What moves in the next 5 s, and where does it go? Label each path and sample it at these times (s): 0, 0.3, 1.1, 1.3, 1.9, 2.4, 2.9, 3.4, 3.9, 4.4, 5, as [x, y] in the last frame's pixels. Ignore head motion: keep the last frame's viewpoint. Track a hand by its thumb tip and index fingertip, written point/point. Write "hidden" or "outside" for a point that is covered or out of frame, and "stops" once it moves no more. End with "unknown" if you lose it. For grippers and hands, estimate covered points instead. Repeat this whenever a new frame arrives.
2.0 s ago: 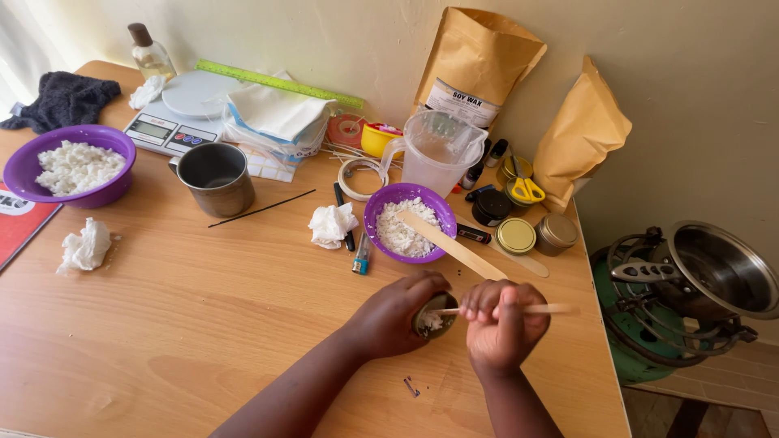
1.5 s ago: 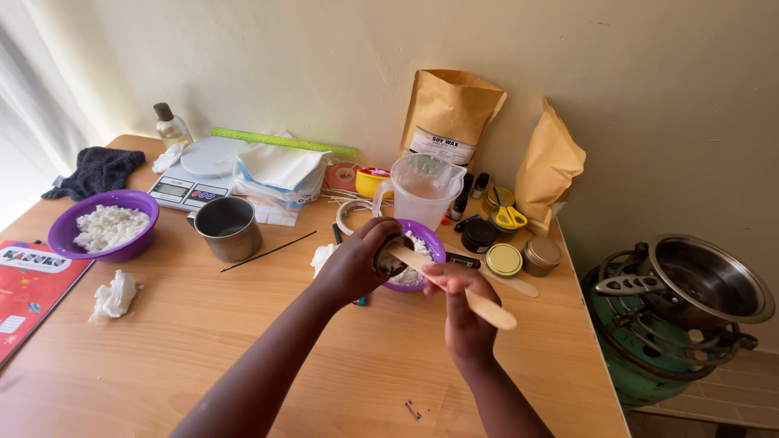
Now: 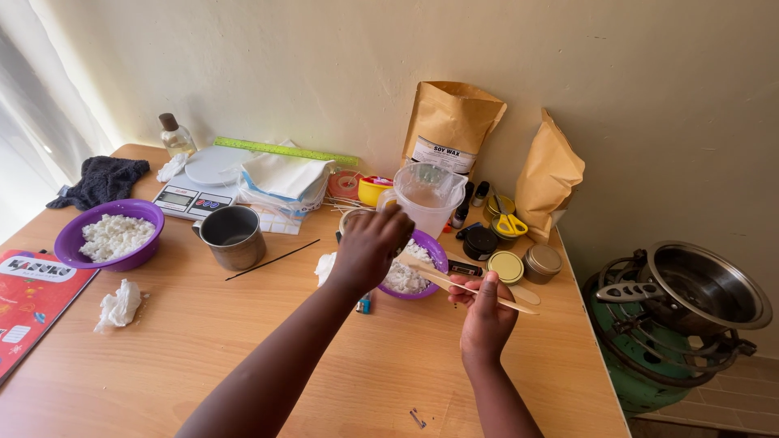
small round metal tin with wax: [397, 240] [392, 306] [407, 358] stops
flat wooden craft stick: [475, 290] [468, 288] [390, 300] [347, 280] [341, 280] [340, 277] [337, 272] [343, 274] [342, 274] [336, 275] [338, 267]
flat wooden craft stick: [428, 269] [428, 269] [428, 269] [452, 280] [447, 280] [417, 290] [422, 292] [410, 297] [411, 295] [407, 299] [441, 279]
left hand: [403, 237]/[408, 221] [411, 330]/[396, 290] [404, 283]/[408, 281] [353, 264]/[353, 264] [333, 268]/[348, 267] [337, 266]/[348, 266] [328, 262]/[341, 261] [336, 263]/[350, 266] [340, 261]/[351, 264] [335, 262]/[348, 263] [341, 259]/[344, 258]
right hand: [494, 275]/[467, 287] [482, 278]/[456, 278] [426, 317]/[446, 283] [475, 280]/[512, 274] [466, 282]/[462, 277] [413, 312]/[405, 302] [418, 304]/[412, 300] [410, 318]/[402, 309] [408, 318]/[402, 308] [407, 315]/[400, 307] [446, 288]/[452, 279]

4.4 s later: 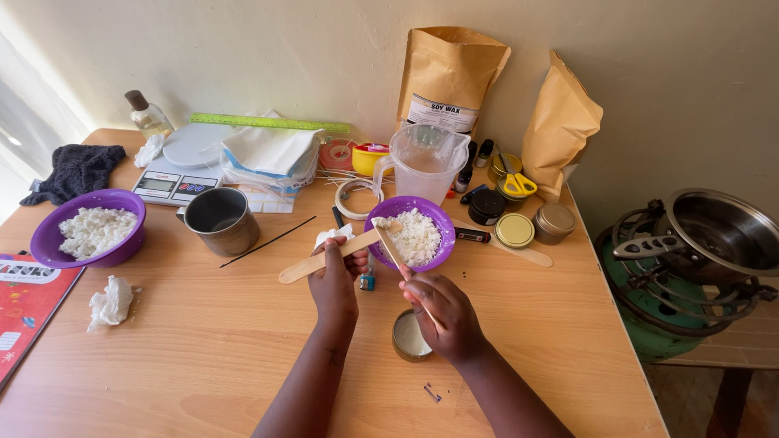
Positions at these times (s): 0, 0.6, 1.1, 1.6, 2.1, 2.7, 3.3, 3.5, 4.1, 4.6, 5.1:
flat wooden craft stick: [332, 254] [333, 247] [352, 252] [395, 260] [408, 262] [429, 256] [428, 256] [427, 257] [428, 257] [427, 258] [466, 248]
flat wooden craft stick: [409, 277] [444, 251] [461, 250] [454, 252] stops
left hand: [329, 241]/[344, 241] [335, 238]/[339, 236] [364, 242]/[348, 242] [409, 272]/[401, 252] [408, 275]/[406, 243] [394, 261]/[391, 244] [390, 260]/[393, 248] [389, 261]/[393, 251] [390, 260]/[393, 251] [391, 259]/[395, 254] [415, 385]/[419, 305]
right hand: [410, 294]/[402, 285] [451, 260]/[457, 250] [525, 252]/[535, 256] [405, 310]/[404, 297] [417, 300]/[393, 290] [437, 288]/[424, 274] [432, 289]/[419, 277] [429, 290]/[416, 278] [427, 290]/[414, 281] [425, 292]/[413, 285] [480, 280]/[475, 264]

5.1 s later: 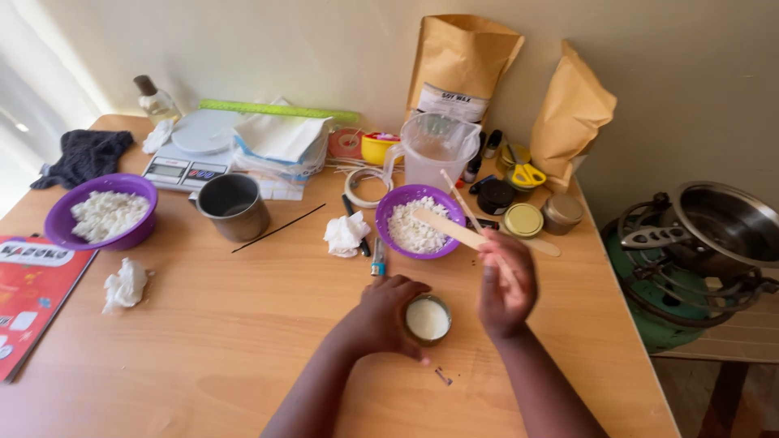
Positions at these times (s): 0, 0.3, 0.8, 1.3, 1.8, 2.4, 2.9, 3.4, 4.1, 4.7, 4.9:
small round metal tin with wax: [427, 320] [434, 313] [437, 309] [439, 308] [441, 310] [441, 312] stops
flat wooden craft stick: [481, 231] [526, 249] [487, 287] [491, 299] [496, 291] [489, 290] [495, 301] [487, 287] [492, 302] [493, 291] [485, 288]
left hand: [426, 366]/[429, 290] [435, 340]/[444, 289] [431, 337]/[448, 293] [434, 328]/[452, 292] [438, 331]/[455, 297] [428, 329]/[459, 292] [439, 330]/[458, 298] [435, 328]/[457, 302] [440, 330]/[459, 298] [432, 329]/[459, 300] [431, 332]/[459, 302]
right hand: [494, 262]/[489, 247] [604, 258]/[574, 246] [523, 261]/[496, 291] [496, 279]/[485, 311] [514, 258]/[500, 298] [502, 249]/[499, 290] [502, 277]/[492, 315] [500, 248]/[494, 284] [490, 281]/[485, 313] [491, 262]/[488, 300] [488, 250]/[491, 286]

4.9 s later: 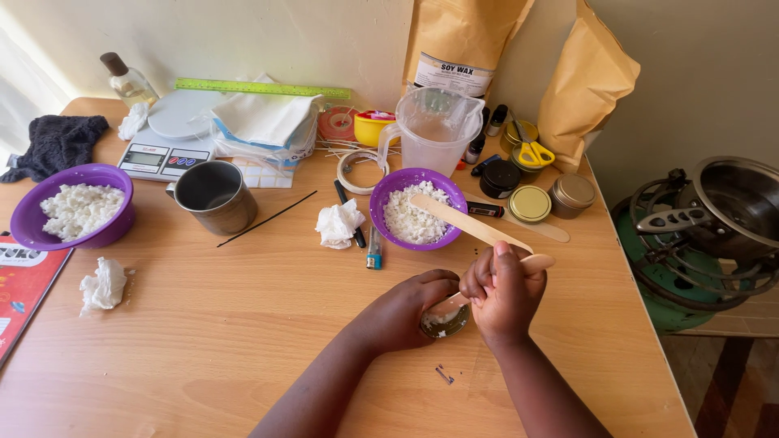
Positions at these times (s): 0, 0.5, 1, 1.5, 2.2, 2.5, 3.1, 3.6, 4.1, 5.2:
flat wooden craft stick: [491, 286] [484, 329] [487, 313] [499, 305] [492, 293] [499, 284] [504, 289] [501, 300] [486, 292] [491, 280]
right hand: [493, 244]/[497, 284] [474, 315]/[477, 339] [479, 290]/[476, 327] [494, 281]/[492, 318] [493, 255]/[492, 295] [504, 243]/[506, 281] [508, 249]/[508, 291] [504, 276]/[497, 313] [482, 266]/[492, 302] [494, 236]/[492, 275]

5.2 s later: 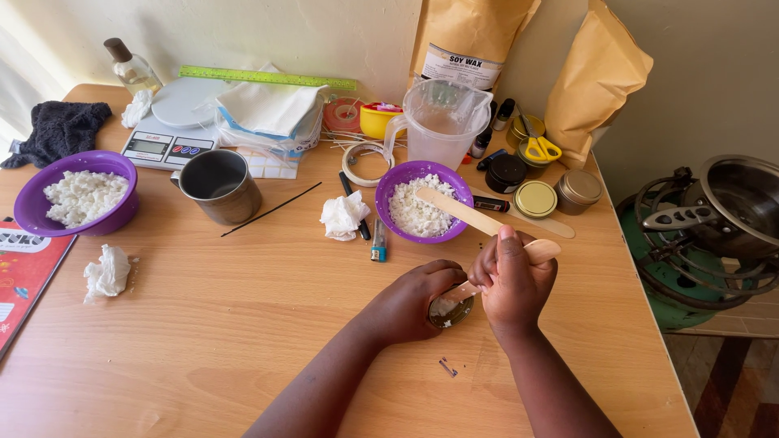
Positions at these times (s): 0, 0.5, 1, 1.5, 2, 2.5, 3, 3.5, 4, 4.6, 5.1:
small round metal tin with wax: [450, 307] [448, 305] [440, 296] [442, 294] [436, 293] [438, 292] [428, 276] [431, 282] stops
flat wooden craft stick: [498, 275] [506, 278] [492, 309] [494, 297] [480, 314] [498, 303] [466, 312] [480, 300] [469, 317] [472, 307] [472, 321]
left hand: [435, 319]/[468, 284] [436, 318]/[470, 283] [440, 316]/[457, 280] [437, 318]/[458, 269] [434, 318]/[456, 267] [430, 314]/[454, 265] [438, 300]/[442, 257] [432, 305]/[449, 259] [442, 303]/[445, 264] [443, 304]/[446, 267] [431, 305]/[451, 260]
right hand: [501, 230]/[498, 270] [525, 234]/[516, 273] [485, 297]/[482, 322] [478, 264]/[473, 304] [448, 301]/[465, 328] [472, 285]/[486, 311] [433, 306]/[458, 316] [442, 296]/[471, 314] [442, 306]/[455, 321] [440, 303]/[465, 313] [440, 308]/[451, 325]

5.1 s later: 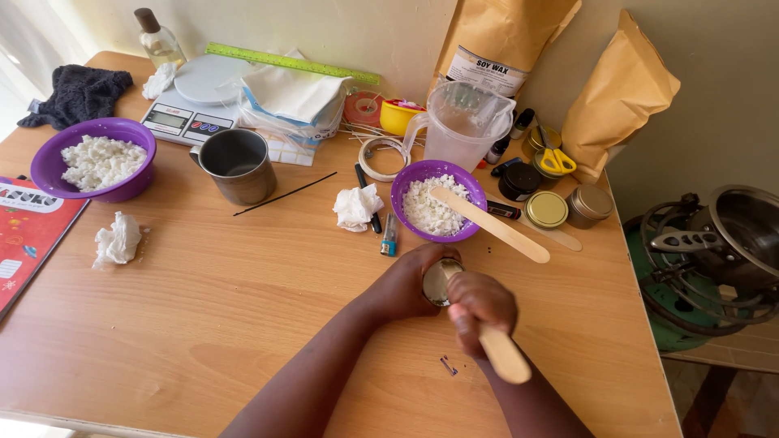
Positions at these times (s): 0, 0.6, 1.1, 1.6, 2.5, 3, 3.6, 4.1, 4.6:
flat wooden craft stick: [482, 320] [496, 309] [501, 312] [494, 316] [476, 323] [504, 298] [473, 327] [505, 299] [470, 325]
right hand: [452, 304]/[460, 323] [472, 293]/[478, 315] [478, 294]/[483, 313] [462, 300]/[480, 317] [446, 314]/[463, 327] [479, 286]/[494, 309] [442, 317]/[462, 334] [486, 286]/[494, 309] [440, 310]/[457, 329]

